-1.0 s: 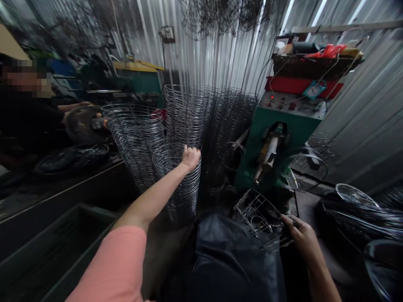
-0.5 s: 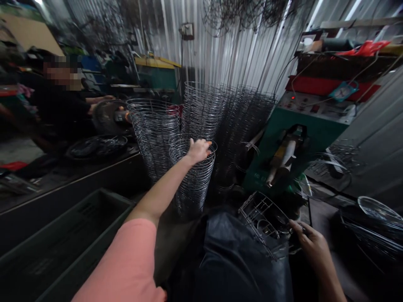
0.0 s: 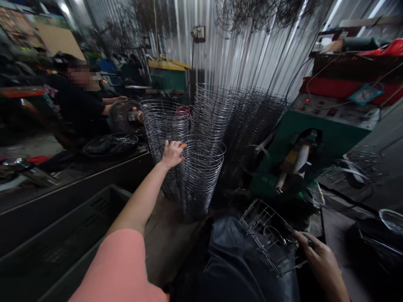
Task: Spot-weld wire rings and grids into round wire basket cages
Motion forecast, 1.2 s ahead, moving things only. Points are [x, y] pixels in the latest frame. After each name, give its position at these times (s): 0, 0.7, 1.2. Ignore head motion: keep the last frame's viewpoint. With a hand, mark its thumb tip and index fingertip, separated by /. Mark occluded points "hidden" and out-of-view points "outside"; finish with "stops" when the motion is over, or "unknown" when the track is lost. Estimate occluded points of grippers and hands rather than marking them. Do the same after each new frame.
round wire basket frame with grid: [272, 235] [266, 232] [256, 211]
left hand: [184, 157]/[185, 149] [185, 158]/[186, 152] [206, 194]/[210, 182]
right hand: [297, 235]/[291, 234] [286, 230]/[283, 231] [304, 237]/[293, 242]

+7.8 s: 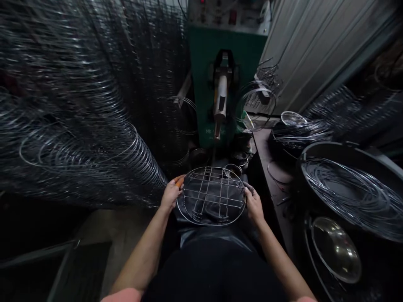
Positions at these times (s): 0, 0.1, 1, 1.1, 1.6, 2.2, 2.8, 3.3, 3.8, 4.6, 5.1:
wire ring with crossbars: hidden hidden hidden hidden hidden hidden hidden hidden hidden [182, 118] [186, 152]
right hand: [245, 188]/[242, 183] [245, 188]/[242, 183] [242, 194]/[240, 188] [242, 194]/[240, 188] [239, 202]/[239, 192] [239, 201]/[239, 191] [239, 201]/[240, 192] [242, 196]/[239, 189] [243, 193]/[240, 190] [241, 192]/[238, 188] [254, 184]/[250, 178]

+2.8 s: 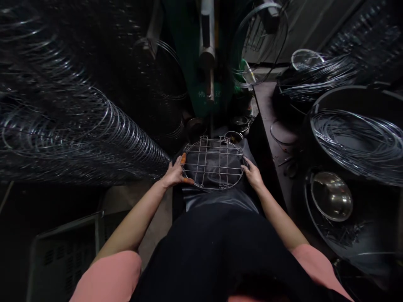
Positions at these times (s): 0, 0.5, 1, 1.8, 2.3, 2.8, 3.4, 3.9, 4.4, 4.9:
wire ring with crossbars: hidden hidden hidden [156, 66] [169, 113] [213, 158] stops
left hand: [194, 181]/[185, 153] [194, 185]/[184, 158] [191, 111]/[184, 97] [142, 72]/[144, 77] [102, 94]/[105, 89] unknown
right hand: [241, 166]/[241, 156] [243, 160]/[240, 154] [244, 157]/[241, 154] [242, 156]/[239, 152] [256, 145]/[252, 140] [246, 148]/[246, 139] [246, 154]/[244, 145] [244, 156]/[243, 148] [238, 167]/[243, 148] [251, 145]/[250, 141]

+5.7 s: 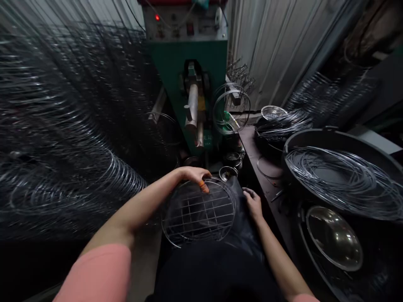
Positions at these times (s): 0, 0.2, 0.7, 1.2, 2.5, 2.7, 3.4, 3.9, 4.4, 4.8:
round wire basket frame with grid: [200, 211] [193, 201] [190, 175] [192, 198] [204, 196] [203, 199] [202, 205] stops
wire ring with crossbars: [199, 213] [192, 206] [190, 179] [191, 203] [204, 196] [203, 199] [202, 204] stops
plain wire ring: hidden hidden hidden hidden [233, 114] [233, 121] [235, 136] [201, 201] stops
left hand: [207, 192]/[213, 183] [193, 196]/[203, 166] [197, 186]/[194, 156] [191, 192]/[202, 165] [180, 188]/[179, 182] [181, 188]/[180, 182] [166, 190]/[169, 187] [161, 198]/[170, 196] [169, 198]/[171, 193] [175, 200]/[176, 194]
right hand: [244, 191]/[241, 190] [239, 194]/[238, 193] [209, 183]/[203, 184] [250, 212]/[244, 208] [240, 130]/[241, 132] [248, 127]/[246, 129] [267, 101]/[261, 100] [218, 175]/[220, 179] [229, 192]/[229, 186] [227, 190]/[226, 185]

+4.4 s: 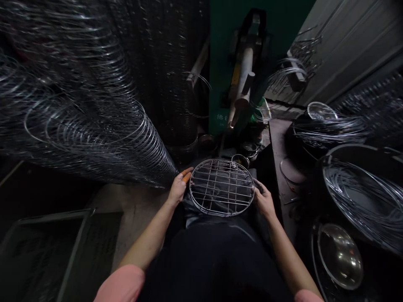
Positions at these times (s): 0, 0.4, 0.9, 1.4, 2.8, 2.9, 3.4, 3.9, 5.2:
round wire basket frame with grid: [222, 188] [221, 188] [220, 188] [219, 188] [219, 194] [223, 181] [229, 157] [226, 153] [225, 138]
wire ring with crossbars: [222, 186] [221, 187] [220, 187] [220, 187] [218, 196] [221, 186] [229, 162] [226, 157] [224, 142]
plain wire ring: [222, 185] [221, 186] [220, 187] [220, 187] [218, 196] [221, 186] [229, 162] [226, 157] [224, 142]
left hand: [193, 174]/[193, 168] [197, 177]/[197, 171] [193, 187]/[197, 174] [196, 205]/[197, 176] [234, 182]/[236, 166] [232, 181]/[237, 155] [230, 170]/[235, 139] [227, 163]/[230, 136] [227, 143]/[226, 118]
right hand: [252, 186]/[251, 179] [251, 184]/[248, 178] [248, 189]/[247, 181] [249, 193]/[251, 183] [260, 189]/[258, 188] [264, 188]/[264, 184] [240, 163]/[236, 162] [235, 163]/[230, 157] [238, 138]/[237, 133]

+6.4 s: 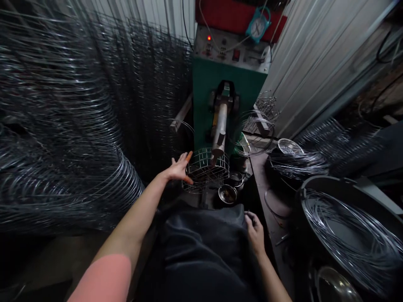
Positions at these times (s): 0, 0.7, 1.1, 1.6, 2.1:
round wire basket frame with grid: [207, 169] [207, 195] [211, 191] [211, 187] [211, 181]
wire ring with crossbars: [207, 173] [207, 200] [210, 196] [211, 192] [211, 185]
plain wire ring: [207, 173] [207, 200] [210, 196] [211, 192] [211, 185]
left hand: [195, 182]/[193, 151] [201, 210]/[202, 181] [208, 203]/[208, 175] [206, 197]/[207, 170] [206, 188]/[206, 163]
right hand: [244, 217]/[243, 214] [214, 207]/[209, 208] [213, 205]/[209, 194] [215, 195]/[210, 193] [215, 185]/[210, 183]

